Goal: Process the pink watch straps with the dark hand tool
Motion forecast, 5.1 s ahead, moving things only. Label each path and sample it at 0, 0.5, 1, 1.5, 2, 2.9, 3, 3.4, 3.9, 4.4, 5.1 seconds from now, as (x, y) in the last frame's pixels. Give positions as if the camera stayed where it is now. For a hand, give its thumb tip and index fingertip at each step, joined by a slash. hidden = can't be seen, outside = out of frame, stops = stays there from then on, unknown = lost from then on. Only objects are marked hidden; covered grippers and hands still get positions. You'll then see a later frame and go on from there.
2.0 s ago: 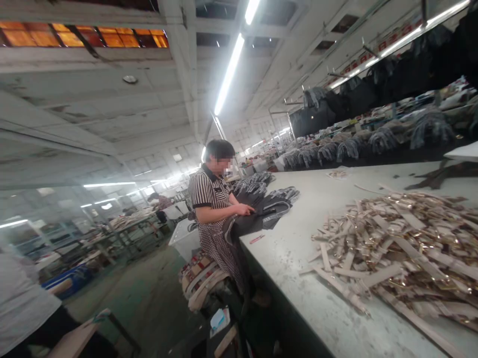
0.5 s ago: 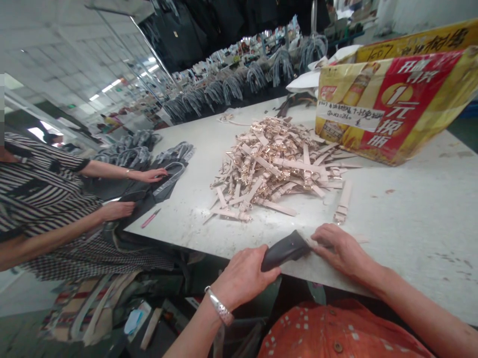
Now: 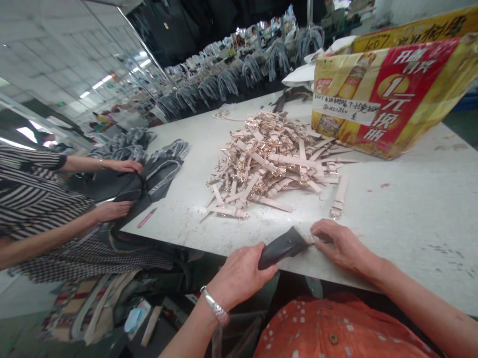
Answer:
dark handheld trimmer tool: (279, 250) (275, 246) (283, 249) (293, 241) (286, 250) (294, 239) (285, 236) (284, 235) (283, 246) (277, 252) (288, 245)
pink buckled strap: (325, 240) (323, 240) (323, 240) (325, 239) (323, 240) (325, 239) (322, 238) (321, 238) (324, 241) (331, 248) (330, 249)
left hand: (275, 269)/(266, 265) (273, 263)/(264, 260) (275, 265)/(267, 261) (289, 255)/(278, 252) (278, 268)/(271, 261) (290, 255)/(280, 252) (282, 254)/(273, 252) (281, 251)/(272, 250) (279, 266)/(271, 262) (272, 274)/(264, 271) (283, 266)/(274, 259)
right hand: (319, 241)/(313, 239) (320, 242)/(313, 240) (321, 243)/(311, 236) (318, 244)/(307, 229) (318, 243)/(307, 222) (322, 245)/(309, 220) (323, 245)/(309, 221) (321, 244)/(308, 234) (319, 243)/(309, 237) (324, 252)/(314, 250) (325, 253)/(317, 245)

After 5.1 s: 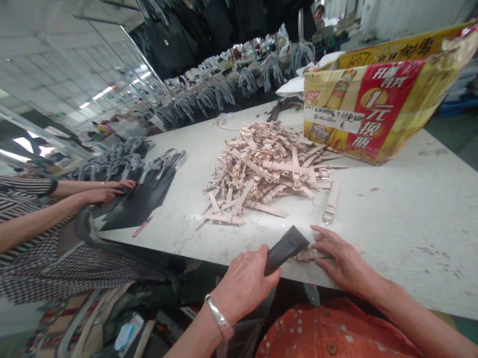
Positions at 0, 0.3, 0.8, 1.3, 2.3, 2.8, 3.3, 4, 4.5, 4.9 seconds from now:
dark handheld trimmer tool: (282, 251) (290, 263) (279, 260) (288, 252) hidden hidden (275, 262) (265, 261) (284, 253) (280, 257)
pink buckled strap: (324, 255) (327, 254) (325, 255) (326, 254) (329, 219) hidden hidden hidden hidden hidden
pink buckled strap: (332, 201) (332, 201) (332, 201) (332, 201) (332, 201) (332, 201) (335, 213) (323, 245) (334, 252) (336, 249)
left hand: (277, 272)/(269, 266) (283, 284)/(275, 275) (275, 281)/(266, 273) (282, 269)/(274, 266) unknown
right hand: (320, 259)/(311, 251) (319, 259)/(311, 253) (320, 259)/(313, 252) (320, 259)/(310, 252) (331, 227)/(325, 216) unknown

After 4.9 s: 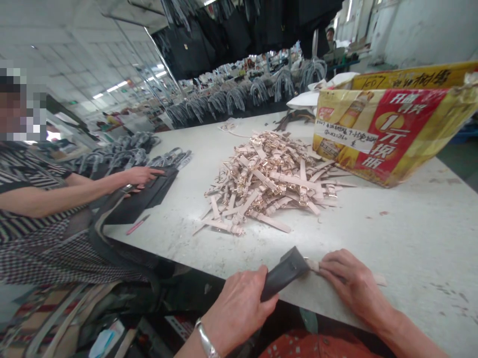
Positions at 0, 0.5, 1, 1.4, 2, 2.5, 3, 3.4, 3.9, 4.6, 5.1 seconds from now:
dark handheld trimmer tool: (282, 275) (285, 274) (288, 270) (288, 269) (292, 264) (292, 258) (306, 270) (298, 270) (310, 260) (288, 277) (303, 278)
pink buckled strap: (342, 273) (342, 272) (346, 271) (342, 268) (344, 271) (344, 271) (347, 271) (347, 269) (350, 269) (351, 284) (359, 290)
left hand: (274, 295)/(267, 284) (276, 294)/(270, 285) (282, 287)/(274, 283) (280, 287)/(273, 284) (284, 282)/(277, 280) (288, 274)/(278, 273) (296, 290)/(287, 282) (286, 286)/(278, 280) (300, 275)/(291, 270) (279, 297)/(270, 290) (293, 295)/(283, 283)
right hand: (322, 269)/(317, 272) (319, 259)/(319, 266) (314, 254)/(319, 262) (327, 268)/(321, 261) (331, 269)/(326, 266) (332, 268)/(327, 266) (334, 271)/(326, 256) (337, 271)/(326, 248) (335, 269)/(328, 247) (337, 277)/(333, 278) (341, 285)/(338, 291)

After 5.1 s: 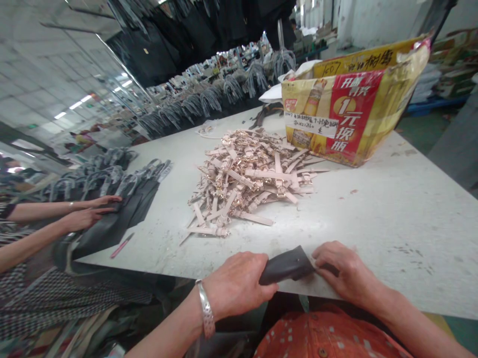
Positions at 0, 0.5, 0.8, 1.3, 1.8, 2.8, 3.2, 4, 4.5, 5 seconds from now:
dark handheld trimmer tool: (282, 267) (281, 265) (284, 273) (277, 259) (292, 265) (274, 269) (289, 265) (238, 276) (244, 272) (259, 258)
pink buckled strap: (332, 268) (330, 270) (331, 269) (322, 269) (333, 267) (328, 266) (326, 267) (381, 194) stops
pink buckled strap: (255, 218) (255, 218) (255, 218) (255, 218) (255, 218) (255, 218) (255, 218) (280, 233) (298, 243) (301, 244)
left hand: (273, 286)/(265, 276) (276, 284)/(267, 280) (274, 291)/(266, 285) (270, 277)/(263, 275) (283, 280)/(275, 275) (267, 290)/(259, 287) (282, 285)/(273, 281) (232, 301)/(227, 297) (239, 295)/(234, 293) (252, 276)/(247, 272)
right hand: (320, 266)/(317, 272) (322, 268)/(322, 279) (322, 268)/(324, 279) (323, 269)/(328, 279) (325, 270)/(330, 277) (324, 272)/(313, 258) (320, 269)/(312, 264) unknown

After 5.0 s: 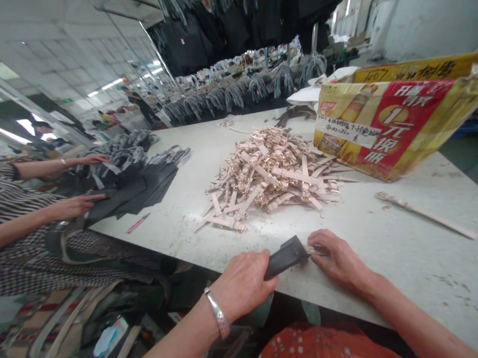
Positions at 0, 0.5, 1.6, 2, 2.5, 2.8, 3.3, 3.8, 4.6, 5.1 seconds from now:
dark handheld trimmer tool: (282, 259) (285, 258) (279, 244) (272, 266) (298, 277) (286, 268) (296, 268) (304, 274) (297, 266) (275, 274)
pink buckled strap: (323, 253) (327, 252) (320, 251) (325, 269) (335, 270) (334, 268) (338, 266) (333, 266) (337, 265) (332, 270)
left hand: (275, 275)/(268, 270) (274, 273)/(268, 268) (275, 259)/(267, 257) (265, 288)/(256, 286) (286, 300)/(281, 290) (276, 288)/(269, 281) (286, 286)/(279, 282) (290, 293)/(285, 286) (287, 285)/(280, 280) (268, 295)/(260, 293)
right hand: (317, 256)/(310, 249) (321, 256)/(312, 249) (321, 250)/(313, 249) (328, 268)/(322, 272) (328, 270)/(322, 264) (331, 272)/(318, 253) (330, 267)/(321, 254) (332, 267)/(323, 258) (332, 268)/(324, 263) (314, 268)/(311, 271)

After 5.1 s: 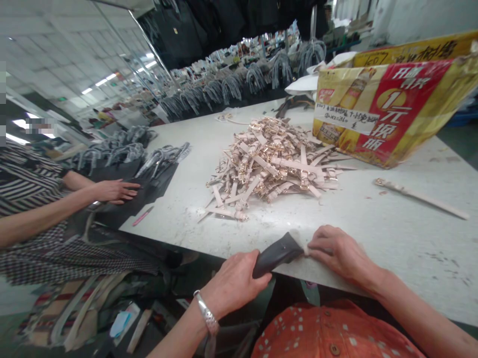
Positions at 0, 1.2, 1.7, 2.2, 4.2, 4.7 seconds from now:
pink buckled strap: (329, 252) (329, 249) (332, 249) (328, 249) (436, 204) (436, 204)
pink buckled strap: hidden hidden hidden hidden (333, 179) (329, 242)
right hand: (312, 250)/(308, 254) (313, 244)/(313, 252) (312, 243)/(313, 250) (323, 242)/(321, 244) (333, 182)/(332, 185) (315, 249)/(305, 240)

